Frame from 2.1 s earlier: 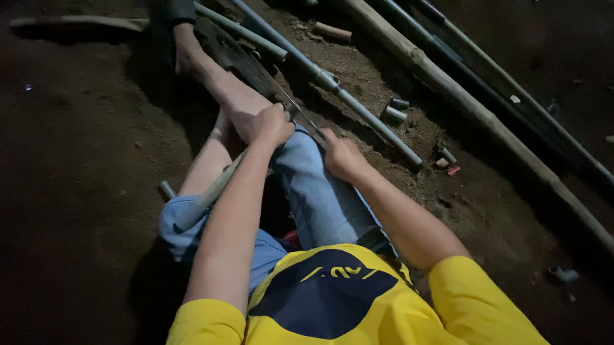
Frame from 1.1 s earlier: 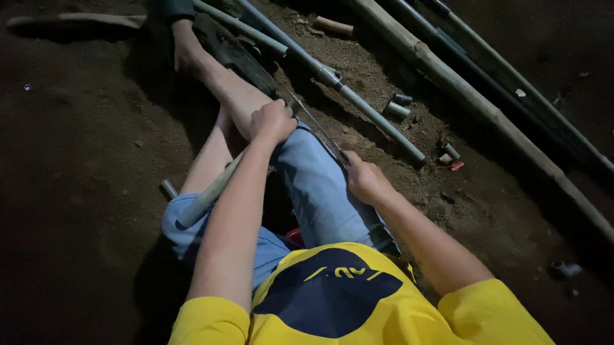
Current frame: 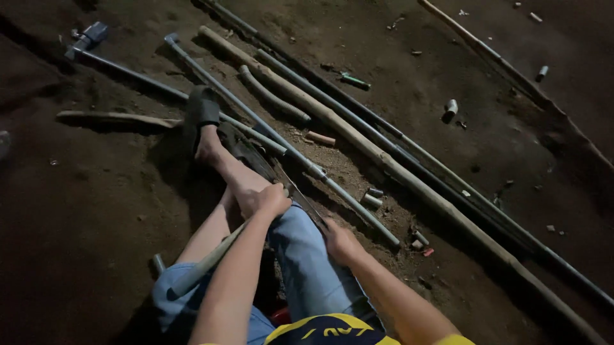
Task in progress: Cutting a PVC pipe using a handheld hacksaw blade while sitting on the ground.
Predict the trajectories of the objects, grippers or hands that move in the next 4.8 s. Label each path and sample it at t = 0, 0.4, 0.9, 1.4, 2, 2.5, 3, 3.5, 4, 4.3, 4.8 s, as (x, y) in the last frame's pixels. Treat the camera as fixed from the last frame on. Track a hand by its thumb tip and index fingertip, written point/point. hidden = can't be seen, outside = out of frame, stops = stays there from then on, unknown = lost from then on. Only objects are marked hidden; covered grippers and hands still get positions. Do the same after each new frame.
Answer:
short grey PVC pipe: (226, 243) (226, 243) (227, 246) (229, 241) (228, 240) (229, 239) (224, 242) (229, 240) (236, 242) (227, 237) (203, 228)
hacksaw blade with handle: (298, 192) (285, 177) (300, 191) (308, 203) (303, 197) (298, 189) (285, 180) (298, 190) (311, 199) (301, 192) (266, 179)
left hand: (286, 200)/(279, 192) (288, 199)/(282, 196) (289, 198)/(283, 195) (288, 201)/(282, 198) (289, 200)/(283, 191) (289, 200)/(283, 193) (283, 201)/(277, 197) (286, 197)/(282, 196) (291, 200)/(288, 196) (280, 196)/(274, 182) (247, 185)/(242, 177)
right hand: (324, 230)/(320, 223) (307, 214)/(307, 203) (328, 230)/(324, 215) (341, 244)/(330, 236) (334, 237)/(329, 228) (326, 232)/(321, 223) (306, 213)/(304, 206) (322, 223)/(320, 212) (342, 238)/(339, 225) (327, 230)/(323, 220) (318, 229)/(305, 209)

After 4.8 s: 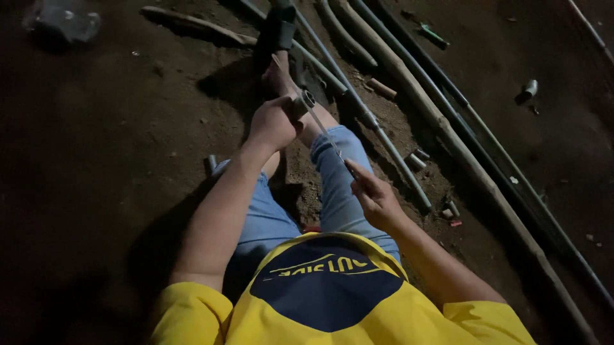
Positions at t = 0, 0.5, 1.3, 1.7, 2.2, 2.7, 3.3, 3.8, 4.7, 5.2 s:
short grey PVC pipe: (248, 153) (242, 169) (261, 189) (263, 182) (274, 172) (253, 180) (258, 196) (240, 174) (259, 186) (243, 177)
hacksaw blade with handle: (319, 122) (303, 117) (336, 148) (332, 149) (333, 137) (332, 140) (329, 161) (322, 161) (332, 141) (323, 156)
left hand: (298, 122)/(295, 115) (290, 144)/(290, 144) (312, 161)/(312, 164) (317, 157)/(315, 154) (312, 151)/(312, 158) (311, 162)/(308, 166) (312, 173)/(309, 175) (288, 143)/(283, 150) (312, 169)/(308, 176) (301, 166)/(287, 161)
right hand: (356, 183)/(348, 161) (334, 176)/(328, 155) (360, 196)/(354, 174) (359, 184)/(353, 173) (349, 184)/(347, 166) (353, 202)/(344, 190) (354, 216)/(348, 202) (359, 222)/(350, 207) (352, 208)/(346, 188) (344, 214)/(335, 192)

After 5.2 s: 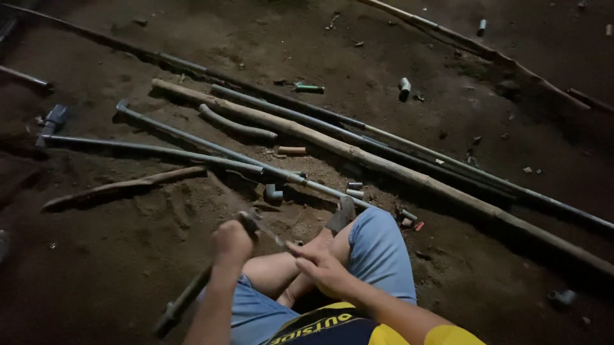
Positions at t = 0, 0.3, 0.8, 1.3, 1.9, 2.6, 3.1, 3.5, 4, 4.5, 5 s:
short grey PVC pipe: (202, 276) (211, 276) (210, 285) (207, 290) (210, 288) (223, 227) (203, 292) (194, 289) (216, 292) (209, 284) (218, 281)
hacksaw blade with handle: (256, 221) (254, 207) (251, 213) (254, 221) (249, 217) (248, 229) (256, 224) (253, 227) (260, 212) (267, 221) (267, 206)
left hand: (252, 233)/(237, 235) (261, 236)/(249, 237) (251, 239)/(243, 243) (242, 251)/(246, 253) (244, 250)/(245, 252) (221, 247)/(221, 241) (238, 246)/(239, 250) (242, 231)/(225, 235) (271, 236)/(261, 240) (256, 228)/(247, 231) (268, 225)/(261, 227)
right hand: (300, 262)/(286, 245) (302, 259)/(288, 241) (303, 262)/(290, 246) (303, 267)/(291, 255) (301, 270)/(288, 251) (305, 276)/(294, 260) (307, 269)/(297, 253) (315, 275)/(298, 257) (310, 261)/(297, 244) (321, 272)/(304, 251) (320, 258)/(307, 239)

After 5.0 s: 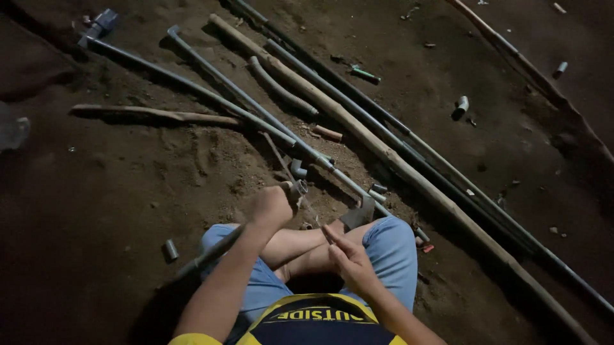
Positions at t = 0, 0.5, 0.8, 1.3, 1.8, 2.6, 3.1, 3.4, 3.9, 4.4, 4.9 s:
short grey PVC pipe: (226, 241) (221, 240) (227, 225) (227, 233) (226, 237) (229, 240) (203, 237) (224, 233) (232, 237) (236, 237) (220, 225)
hacksaw blade with handle: (296, 184) (291, 189) (295, 189) (297, 198) (292, 186) (291, 183) (279, 198) (286, 182) (290, 179) stops
left hand: (288, 203)/(280, 202) (287, 187)/(279, 186) (287, 188)/(281, 185) (285, 190)/(272, 193) (284, 205)/(276, 206) (280, 211)/(278, 217) (252, 196)/(239, 190) (274, 206)/(273, 209) (278, 207)/(276, 215) (281, 204)/(281, 211) (264, 184)/(261, 194)
right hand: (332, 249)/(324, 227) (338, 257)/(329, 233) (335, 261)/(326, 237) (336, 260)/(327, 239) (330, 255)/(321, 234) (328, 249)/(321, 231) (324, 255)/(316, 238) (325, 250)/(318, 231) (326, 245)/(320, 222) (328, 241)/(321, 220) (333, 238)/(323, 223)

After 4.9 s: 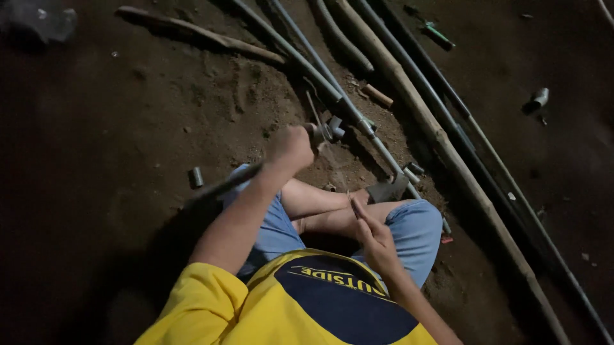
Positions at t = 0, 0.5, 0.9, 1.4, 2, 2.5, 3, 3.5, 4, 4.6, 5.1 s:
short grey PVC pipe: (249, 172) (253, 172) (254, 182) (296, 159) (304, 169) (240, 178) (264, 183) (250, 174) (232, 172) (229, 169) (249, 176)
hacksaw blade with handle: (330, 150) (331, 145) (331, 159) (344, 161) (348, 158) (329, 163) (344, 154) (332, 151) (320, 163) (322, 172) (325, 146)
left hand: (301, 143)/(297, 152) (305, 148)/(300, 152) (313, 172)/(307, 174) (286, 169)/(280, 168) (319, 174)/(294, 172) (297, 168)/(297, 167) (318, 160)/(314, 169) (304, 146)/(305, 142) (284, 139)/(283, 137) (279, 136)/(273, 141) (301, 155)/(300, 159)
right hand: (358, 217)/(351, 199) (357, 220)/(352, 199) (344, 219)/(341, 203) (356, 237)/(354, 215) (353, 239)/(350, 216) (344, 229)/(339, 218) (366, 222)/(360, 203) (363, 234)/(358, 211) (359, 240)/(351, 216) (356, 242)/(346, 219) (356, 224)/(348, 203)

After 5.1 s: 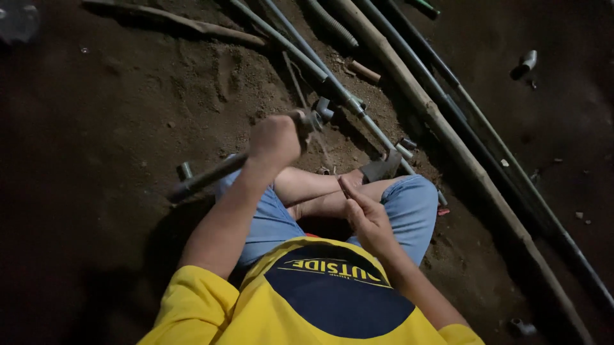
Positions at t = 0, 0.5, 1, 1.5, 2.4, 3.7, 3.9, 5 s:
short grey PVC pipe: (237, 161) (221, 157) (245, 159) (228, 153) (261, 164) (238, 175) (215, 167) (228, 171)
hacksaw blade with handle: (313, 123) (305, 140) (318, 122) (316, 139) (337, 129) (314, 150) (304, 149) (313, 152)
left hand: (288, 134)/(288, 139) (275, 125)/(271, 128) (296, 135)/(292, 135) (283, 117)/(283, 112) (313, 142)/(310, 143) (287, 148)/(284, 156) (274, 131)/(270, 137) (294, 141)/(284, 132)
right hand: (351, 201)/(341, 179) (345, 214)/(335, 194) (353, 198)/(346, 174) (355, 210)/(346, 187) (362, 195)/(358, 171) (344, 207)/(336, 190) (346, 216)/(340, 194) (348, 214)/(341, 191)

